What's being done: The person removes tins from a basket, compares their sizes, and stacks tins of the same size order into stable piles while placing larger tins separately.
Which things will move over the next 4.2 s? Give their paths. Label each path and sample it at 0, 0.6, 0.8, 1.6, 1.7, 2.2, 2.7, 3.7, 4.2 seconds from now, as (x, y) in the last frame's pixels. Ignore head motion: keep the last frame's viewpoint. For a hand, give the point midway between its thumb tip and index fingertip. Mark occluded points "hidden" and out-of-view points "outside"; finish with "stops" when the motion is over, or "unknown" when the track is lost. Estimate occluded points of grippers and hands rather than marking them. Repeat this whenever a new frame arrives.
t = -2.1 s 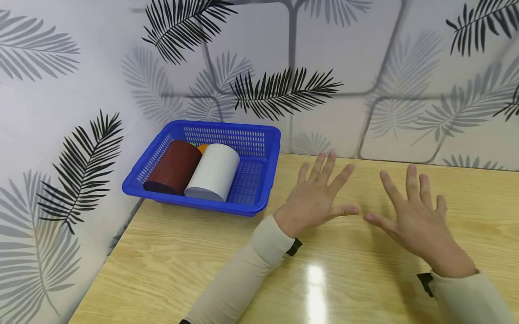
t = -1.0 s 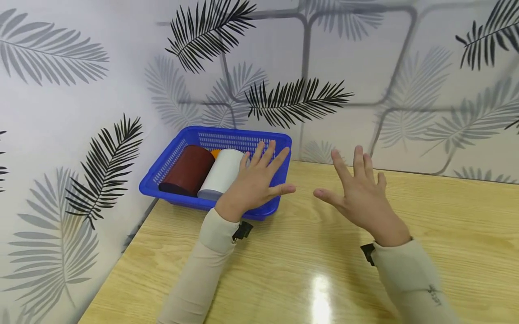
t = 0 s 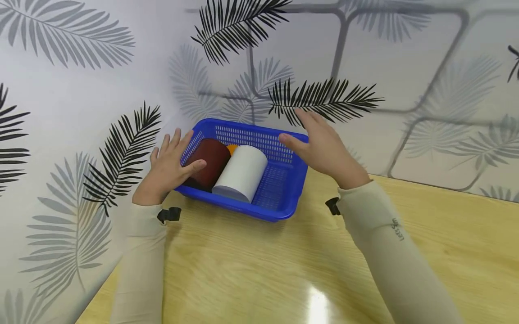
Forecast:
large white tin: (241, 173) (241, 173) (240, 173) (234, 172) (234, 170) (276, 138) (331, 146) (442, 193) (460, 200)
left hand: (206, 148) (195, 161) stops
right hand: (286, 126) (256, 133) (254, 146) (248, 155) (249, 152) (284, 119) (335, 129) (435, 184) (457, 193)

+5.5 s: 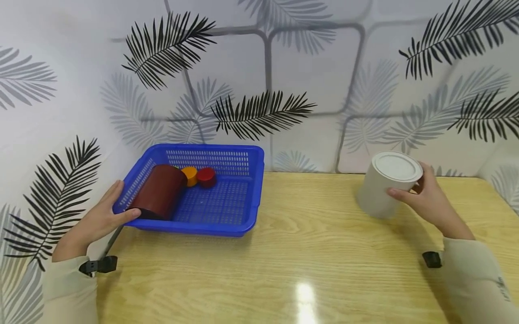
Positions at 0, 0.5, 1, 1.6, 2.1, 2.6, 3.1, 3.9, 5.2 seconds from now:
large dark brown tin: (158, 192) (158, 192) (158, 192) (158, 192) (158, 192) (158, 192) (158, 192) (158, 191) (182, 158)
right hand: (389, 174) (394, 164) (337, 153) (252, 147) (205, 137) (185, 150) (188, 181) (180, 176) (197, 135)

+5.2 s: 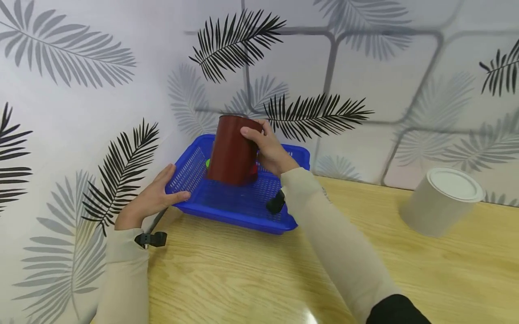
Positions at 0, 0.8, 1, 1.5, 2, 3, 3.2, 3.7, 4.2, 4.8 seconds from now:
large dark brown tin: (235, 150) (330, 178) (337, 183) (381, 212) (421, 236) (467, 257) (467, 257) (471, 259) (475, 265) (475, 265)
right hand: (250, 130) (340, 146) (339, 160) (381, 189) (423, 225) (473, 253) (476, 255) (479, 248) (468, 208) (344, 175)

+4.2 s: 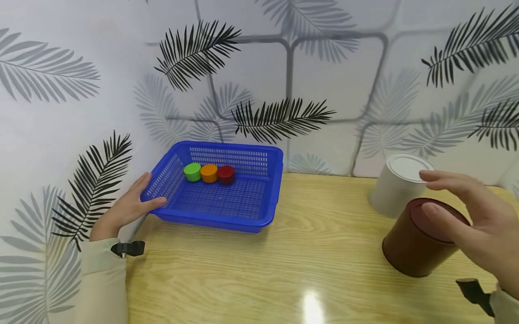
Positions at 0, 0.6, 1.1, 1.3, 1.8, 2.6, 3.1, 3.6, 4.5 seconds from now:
small red tin: (226, 175) (226, 175) (226, 175) (226, 175) (226, 175) (229, 169) (231, 165) (254, 154) (319, 176)
right hand: (412, 192) (304, 171) (251, 153) (236, 148) (220, 149) (237, 185) (231, 170) (248, 155) (312, 172)

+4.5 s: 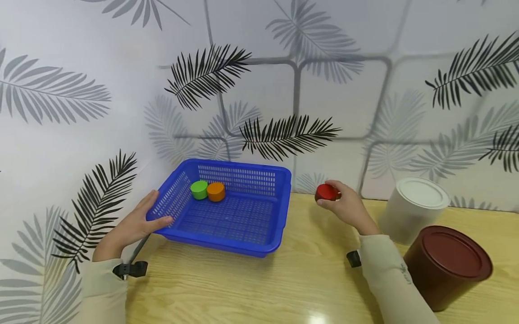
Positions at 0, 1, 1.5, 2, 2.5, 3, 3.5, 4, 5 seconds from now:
small red tin: (326, 193) (332, 206) stops
small orange tin: (216, 192) (216, 192) (216, 192) (216, 192) (216, 192) (216, 192) (223, 195) (233, 162) (337, 189)
right hand: (318, 189) (325, 199) (326, 191) (304, 171) (246, 161) (220, 176) (222, 194) (231, 168) (329, 189)

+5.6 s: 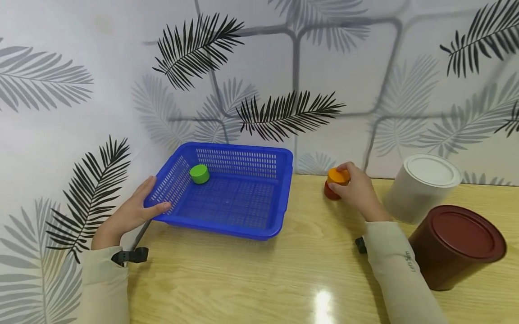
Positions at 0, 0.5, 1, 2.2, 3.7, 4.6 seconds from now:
small green tin: (200, 174) (200, 174) (200, 174) (200, 174) (210, 177) (204, 152)
right hand: (329, 176) (331, 172) (329, 174) (272, 166) (209, 177) (203, 153)

